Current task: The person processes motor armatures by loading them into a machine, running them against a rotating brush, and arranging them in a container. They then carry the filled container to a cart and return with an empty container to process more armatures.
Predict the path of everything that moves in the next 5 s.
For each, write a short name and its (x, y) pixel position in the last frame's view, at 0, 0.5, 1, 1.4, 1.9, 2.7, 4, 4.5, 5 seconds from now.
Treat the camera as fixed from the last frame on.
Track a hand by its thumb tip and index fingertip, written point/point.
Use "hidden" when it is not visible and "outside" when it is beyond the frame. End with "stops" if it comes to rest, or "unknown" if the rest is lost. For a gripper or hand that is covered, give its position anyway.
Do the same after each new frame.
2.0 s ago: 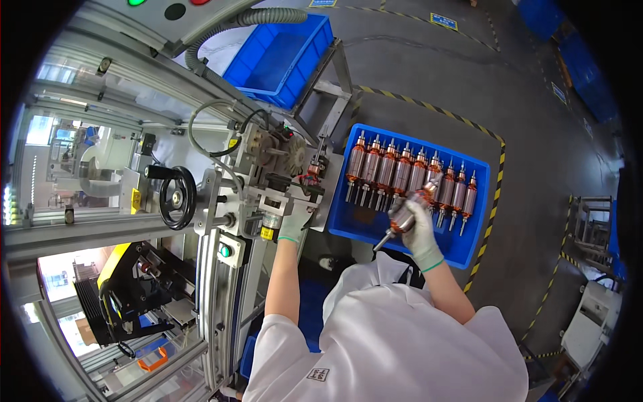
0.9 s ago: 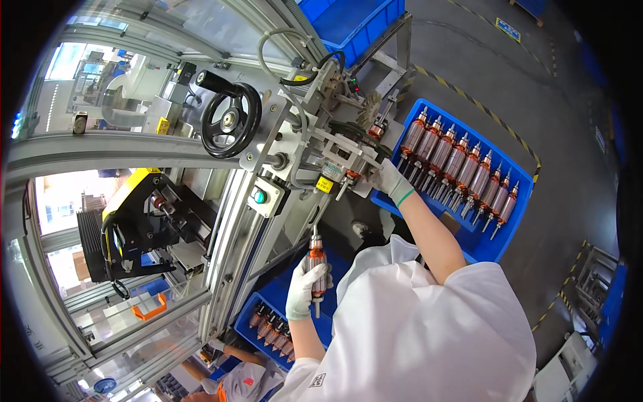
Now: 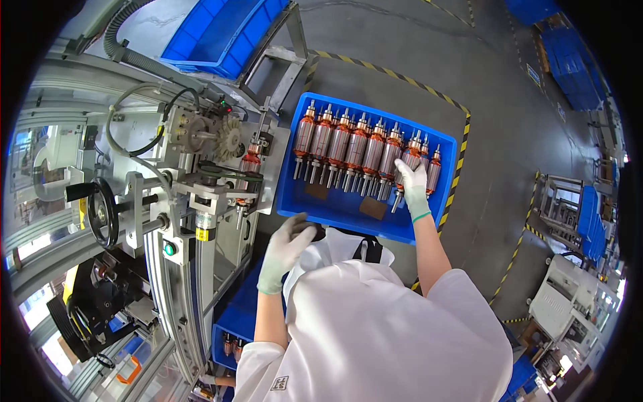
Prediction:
copper-wound motor armature: (409, 164) (403, 160) (399, 190) hidden hidden hidden hidden hidden hidden
copper-wound motor armature: hidden hidden (289, 372) (289, 372) (292, 360) (236, 369) (144, 332) (144, 331) (141, 335)
left hand: (309, 232)/(304, 218) (287, 238)/(285, 231) (267, 277)/(274, 269) (262, 342)/(266, 336) (276, 354)/(290, 355) (243, 366)/(235, 348) (141, 319)/(140, 300) stops
right hand: (395, 162)/(409, 156) (395, 178)/(412, 158) (338, 200)/(334, 183) (155, 264)/(140, 259) (146, 248)/(147, 231) (150, 262)/(151, 248) (187, 379)/(182, 375) (147, 322)/(148, 316) (142, 273)/(144, 273)

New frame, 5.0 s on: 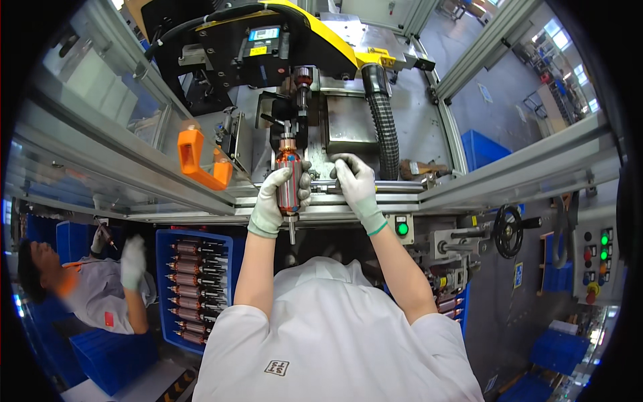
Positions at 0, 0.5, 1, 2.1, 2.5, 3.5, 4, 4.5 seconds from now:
copper-wound motor armature: (444, 268) (444, 268) (444, 268) (444, 268) (444, 268) (444, 268) (444, 268) (432, 258)
copper-wound motor armature: (302, 78) (307, 74) (307, 74) (368, 175) (371, 175) (382, 207) (470, 340) (463, 353)
copper-wound motor armature: (289, 182) (297, 182) (295, 182) (295, 64) (302, 65) (296, 76) stops
left hand: (285, 170)/(306, 165) (297, 170)/(314, 168) (298, 169)/(315, 166) (307, 67)/(289, 65) (313, 73)/(292, 71) (369, 225)/(384, 219) (399, 255)/(408, 240) (421, 269)/(424, 253)
right hand: (337, 163)/(332, 161) (311, 76)/(319, 76) (304, 86)/(314, 85) (345, 191)/(364, 162) (347, 188)/(367, 160) (376, 204)/(380, 184) (464, 341)/(469, 312) (454, 348)/(454, 339)

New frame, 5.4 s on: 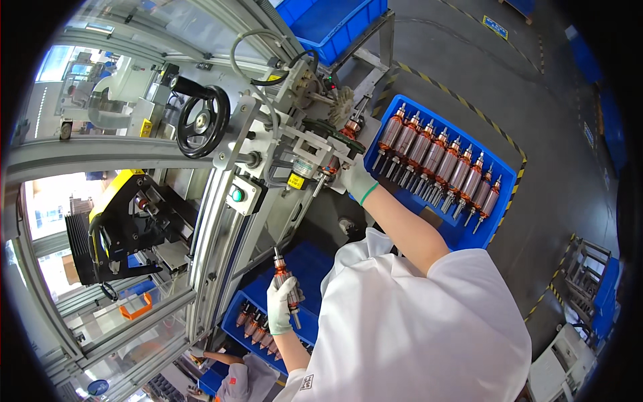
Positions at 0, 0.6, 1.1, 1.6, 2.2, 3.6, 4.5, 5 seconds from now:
copper-wound motor armature: (286, 287) (303, 254) (447, 198) (480, 193) (472, 195) hidden hidden hidden
copper-wound motor armature: hidden hidden hidden hidden hidden (304, 357) (300, 349) (264, 331)
left hand: (293, 279)/(292, 278) (314, 252)/(311, 246) (426, 214)/(422, 187) (377, 225)/(372, 215) (333, 246)/(330, 238) (304, 348)/(306, 349) (295, 356)/(293, 348) (259, 336)/(260, 318)
right hand: (341, 142)/(333, 141) (352, 147)/(344, 144) (447, 190)/(439, 183) (471, 194)/(487, 191) (441, 187)/(444, 172) (210, 165)/(217, 144) (208, 182)/(215, 166) (211, 189)/(221, 179)

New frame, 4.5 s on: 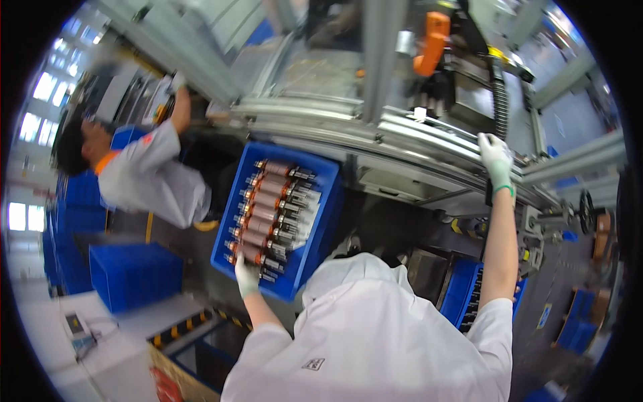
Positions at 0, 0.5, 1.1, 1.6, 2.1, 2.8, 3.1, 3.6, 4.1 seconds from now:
copper-wound motor armature: (437, 46) (437, 46) (437, 46) (437, 46) (436, 53) (504, 124) (505, 134) stops
copper-wound motor armature: (250, 255) (306, 224) (415, 110) (412, 111) (429, 121) (436, 118) (437, 50) (433, 46) (430, 43)
left hand: (239, 253)/(244, 245) (294, 218)/(319, 210) (408, 88)/(427, 95) (407, 91)/(428, 98) (431, 103)/(443, 110) (442, 100)/(450, 106) (451, 47)/(443, 50) (434, 47)/(422, 45) (435, 45)/(425, 36)
right hand: (479, 134)/(485, 136) (475, 138)/(477, 145) (456, 135)/(460, 139) (459, 139)/(454, 141) (433, 43)/(427, 46) (479, 137)/(490, 122) (480, 144)/(490, 132) stops

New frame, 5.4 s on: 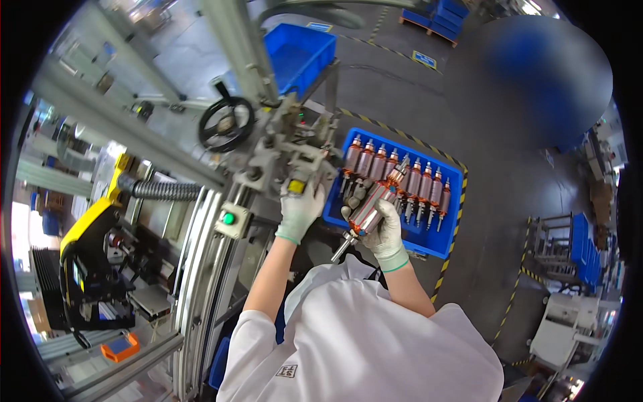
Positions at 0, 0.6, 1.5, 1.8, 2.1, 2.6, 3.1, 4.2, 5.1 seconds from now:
copper-wound motor armature: (320, 166) (313, 202) (279, 299) (302, 259) (363, 211) (445, 206) (439, 203) (410, 119) (410, 119)
copper-wound motor armature: (374, 206) (356, 189) (317, 168) (321, 171) (321, 171) (321, 171) (321, 171) (321, 171) hidden
blue plastic bin of armatures: (396, 193) (396, 193) (396, 193) (396, 193) (396, 193) (396, 193) (398, 195) (396, 186) (410, 155)
left hand: (319, 189)/(309, 182) (323, 206)/(316, 204) (288, 295)/(283, 294) (317, 261)/(311, 255) (386, 212)/(375, 200) (360, 214)/(356, 207) (348, 225)/(343, 226) (370, 231)/(359, 223) (367, 162)/(356, 157)
right hand: (380, 201)/(367, 186) (338, 188)/(339, 187) (314, 170)/(310, 171) (331, 190)/(323, 183) (358, 253)/(347, 237) (434, 218)/(435, 227) (433, 213)/(431, 220) (453, 210)/(458, 207) (429, 164)/(443, 161)

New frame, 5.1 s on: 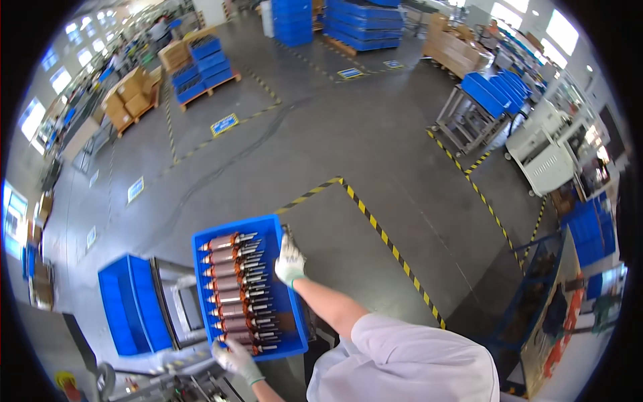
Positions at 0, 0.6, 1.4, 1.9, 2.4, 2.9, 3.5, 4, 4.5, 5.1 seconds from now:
blue plastic bin of armatures: (249, 288) (253, 278) (208, 242) (176, 229) (147, 215) (119, 211) (97, 205) (86, 197) (80, 191) (80, 194)
left hand: (226, 340)/(218, 343) (226, 333)/(226, 335) (211, 297)/(214, 300) (188, 268)/(192, 273) (151, 246)/(156, 250) (118, 236)/(122, 241) (91, 224)/(94, 228) (75, 219)/(78, 223) (69, 209)/(71, 213) (69, 211)/(71, 215)
right hand: (279, 257)/(288, 235) (300, 291)/(303, 278) (238, 221)/(237, 212) (192, 197)/(190, 192) (158, 185)/(159, 182) (127, 184)/(127, 182) (102, 183)/(104, 179) (90, 185)/(92, 181) (84, 181)/(86, 179) (82, 189)/(84, 187)

